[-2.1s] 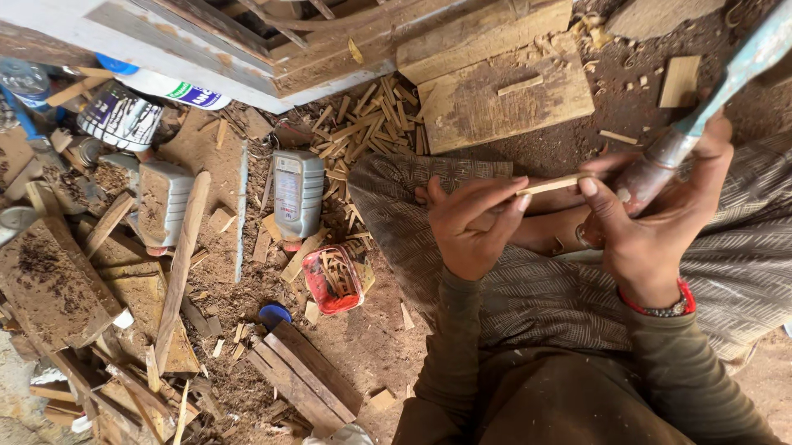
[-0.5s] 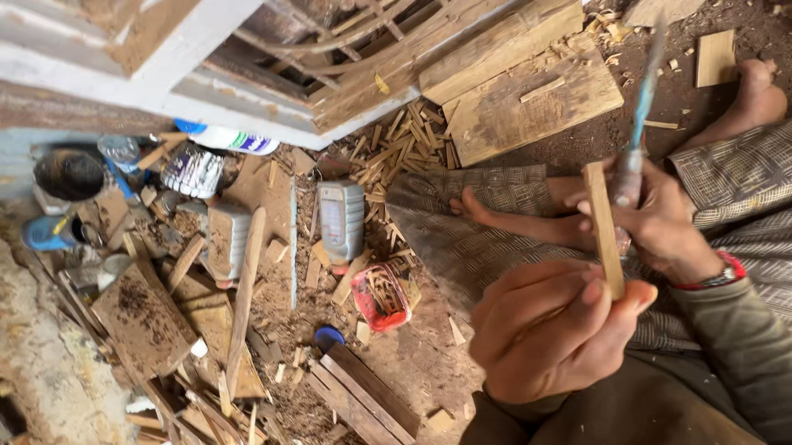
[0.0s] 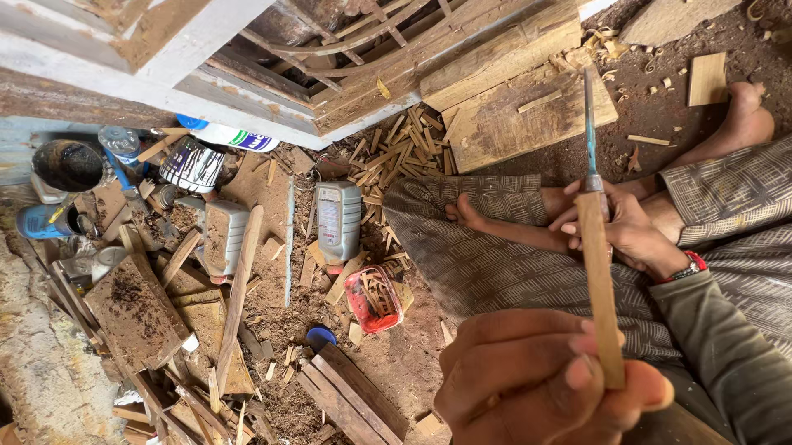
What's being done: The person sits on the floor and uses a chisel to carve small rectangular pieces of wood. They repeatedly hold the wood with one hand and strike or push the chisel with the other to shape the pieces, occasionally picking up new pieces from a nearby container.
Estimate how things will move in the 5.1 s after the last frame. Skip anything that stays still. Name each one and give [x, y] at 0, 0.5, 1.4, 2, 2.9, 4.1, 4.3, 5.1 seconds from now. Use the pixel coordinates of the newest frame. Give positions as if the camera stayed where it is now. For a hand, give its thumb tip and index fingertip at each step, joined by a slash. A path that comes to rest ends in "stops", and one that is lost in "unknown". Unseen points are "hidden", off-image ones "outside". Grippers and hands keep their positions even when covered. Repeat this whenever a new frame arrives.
wide chisel with blue blade and wooden handle: [592, 161] [641, 120] [618, 128] [604, 145] [581, 152] [571, 150] stops
small rectangular wood strip: [600, 290] [520, 99] [531, 79] [537, 83] stops
left hand: [675, 371]/[610, 376] [525, 105]/[517, 102] [541, 99]/[535, 94] [544, 100]/[521, 86] [534, 108]/[522, 85] [531, 108]/[521, 98] [532, 107]/[519, 97] [524, 108]/[514, 101]
right hand: [571, 225]/[568, 190] [609, 184]/[609, 149] [604, 191]/[597, 157] [612, 191]/[611, 147] [595, 196]/[597, 158] [586, 194]/[587, 155] stops

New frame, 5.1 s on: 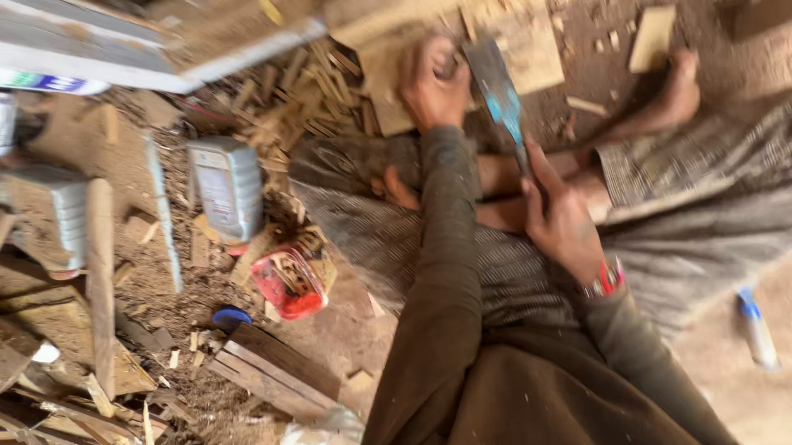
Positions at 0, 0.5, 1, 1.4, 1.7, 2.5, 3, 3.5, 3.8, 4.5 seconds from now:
wide chisel with blue blade and wooden handle: [515, 131] [518, 128] [513, 119] [507, 102] [515, 131] [508, 113] [506, 101] [504, 105] [503, 105] [507, 96]
left hand: [455, 56]/[445, 47] [466, 57]/[450, 45] [469, 56]/[451, 47] [468, 61]/[447, 49] [467, 63]/[442, 53] [467, 68]/[439, 51] [464, 65]/[434, 46] [464, 66]/[441, 54] [464, 57]/[437, 39] [472, 56]/[448, 48]
right hand: [528, 183]/[531, 137] [530, 180]/[532, 134] [527, 176]/[529, 128] [518, 156]/[523, 111] [530, 185]/[531, 142] [525, 174]/[524, 128] [523, 160]/[522, 118] [523, 162]/[521, 120] [524, 157]/[523, 113] [524, 144]/[522, 101]

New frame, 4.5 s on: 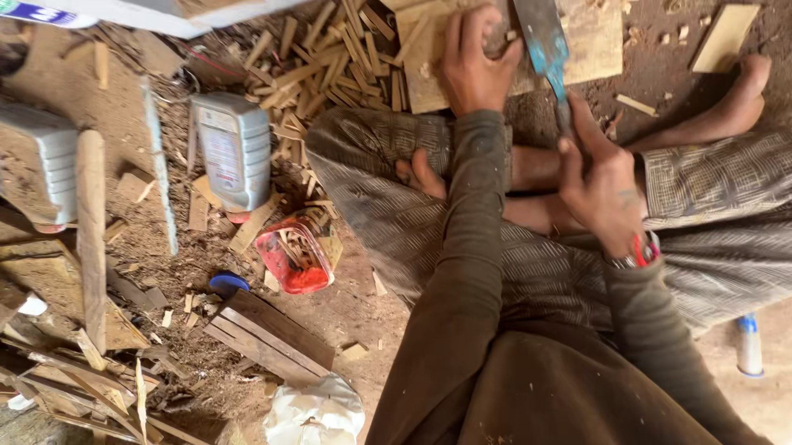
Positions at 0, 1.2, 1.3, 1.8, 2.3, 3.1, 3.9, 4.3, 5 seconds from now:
wide chisel with blue blade and wooden handle: [558, 87] [623, 117] [622, 115] [577, 133] [573, 131] [561, 116] [559, 105] [552, 93] [551, 87]
left hand: [515, 36]/[492, 24] [524, 38]/[514, 18] [526, 38]/[513, 17] [512, 34]/[503, 8] [519, 38]/[505, 9] [510, 38]/[499, 17] [510, 36]/[497, 14] [508, 32]/[492, 14] [507, 28]/[490, 5]
right hand: [568, 142]/[574, 95] [645, 173]/[625, 125] [639, 174]/[624, 124] [586, 200]/[591, 153] [579, 183]/[589, 140] [570, 179]/[579, 132] [565, 156]/[576, 106] [562, 154]/[569, 105] [562, 143]/[567, 97]

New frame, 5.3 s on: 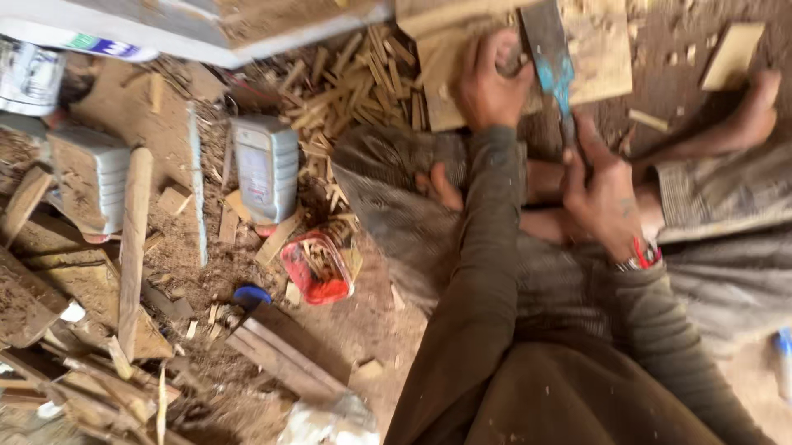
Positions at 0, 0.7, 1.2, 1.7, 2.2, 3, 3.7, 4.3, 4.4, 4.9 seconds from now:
wide chisel with blue blade and wooden handle: [563, 101] [613, 131] [595, 142] [586, 143] [588, 142] [580, 143] [575, 128] [575, 140] [574, 129] [569, 126]
small rectangular wood strip: hidden [530, 28] [536, 22] [536, 22] [535, 25] [538, 14] stops
left hand: [526, 55]/[509, 39] [540, 58]/[525, 36] [532, 63]/[519, 33] [528, 65]/[522, 18] [529, 68]/[526, 24] [521, 59]/[514, 30] [521, 56]/[513, 24] [520, 55]/[508, 15] stops
right hand: [571, 159]/[580, 109] [633, 185]/[621, 140] [602, 201]/[603, 154] [597, 198]/[598, 154] [598, 198]/[598, 155] [589, 193]/[596, 149] [584, 180]/[590, 137] [584, 192]/[591, 146] [583, 187]/[591, 141] [577, 177]/[589, 137]

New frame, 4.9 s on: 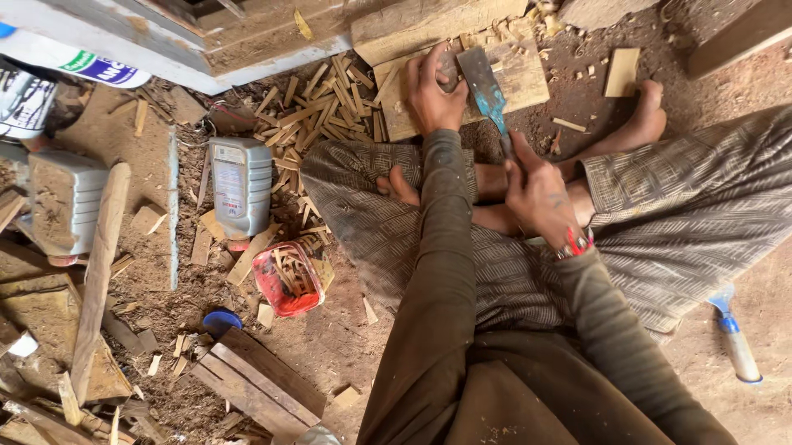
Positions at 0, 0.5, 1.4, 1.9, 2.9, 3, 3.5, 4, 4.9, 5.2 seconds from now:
wide chisel with blue blade and wooden handle: [499, 121] [512, 133] [507, 115] [499, 110] [509, 114] [509, 109] [498, 99] [488, 109] [573, 131] [644, 76]
small rectangular wood strip: [467, 42] [467, 42] [467, 42] [467, 42] [467, 42] [467, 42] [467, 42] [461, 47] [450, 57] [513, 121]
left hand: [461, 81]/[442, 46] [464, 81]/[443, 47] [467, 75]/[440, 43] [462, 79]/[437, 47] [467, 73]/[435, 42] [467, 71]/[435, 41] [462, 72]/[428, 41] [456, 83]/[428, 56] [450, 57]/[446, 45] [469, 119]/[474, 98]
right hand: [512, 162]/[515, 129] [527, 178]/[526, 144] [522, 157]/[521, 122] [513, 155]/[515, 125] [525, 155]/[523, 126] [525, 149]/[522, 119] [515, 138]/[511, 108] [500, 141]/[501, 116] [538, 197]/[555, 180] [554, 159]/[594, 130]

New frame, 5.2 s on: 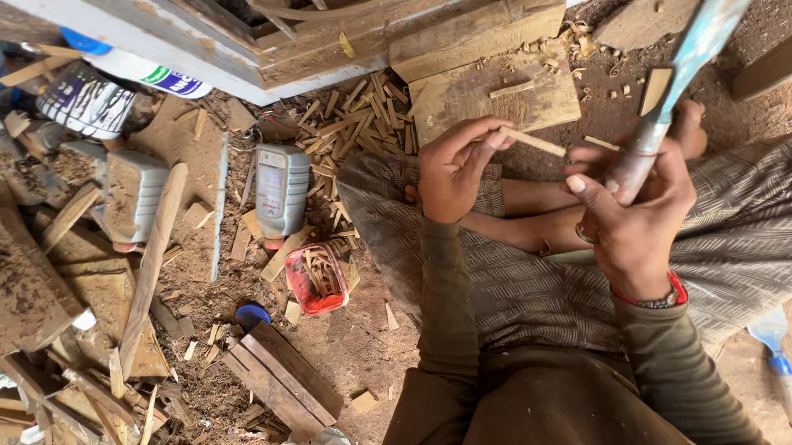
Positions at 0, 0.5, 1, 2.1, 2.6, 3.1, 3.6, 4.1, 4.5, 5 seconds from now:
wide chisel with blue blade and wooden handle: [668, 104] [681, 126] [662, 142] hidden hidden [591, 219] [566, 172] [581, 149] [563, 150] [562, 151]
small rectangular wood strip: [533, 141] [546, 187] [524, 198] [272, 321] [214, 347] stops
left hand: [496, 140]/[502, 121] [519, 173]/[519, 154] [521, 195]/[520, 164] [298, 297]/[285, 294] [310, 276]/[302, 275] [386, 348]/[379, 348] [258, 415]/[238, 419] [319, 186]/[313, 182] [328, 174]/[312, 175] [318, 145]/[314, 144]
right hand: [577, 181]/[618, 154] [578, 198]/[617, 176] [577, 209]/[601, 186] [538, 244]/[543, 239] [550, 212]/[555, 214] [552, 228]/[557, 229] [543, 224]/[554, 209] [555, 201]/[569, 185] [541, 205]/[552, 193] [536, 205]/[547, 196]

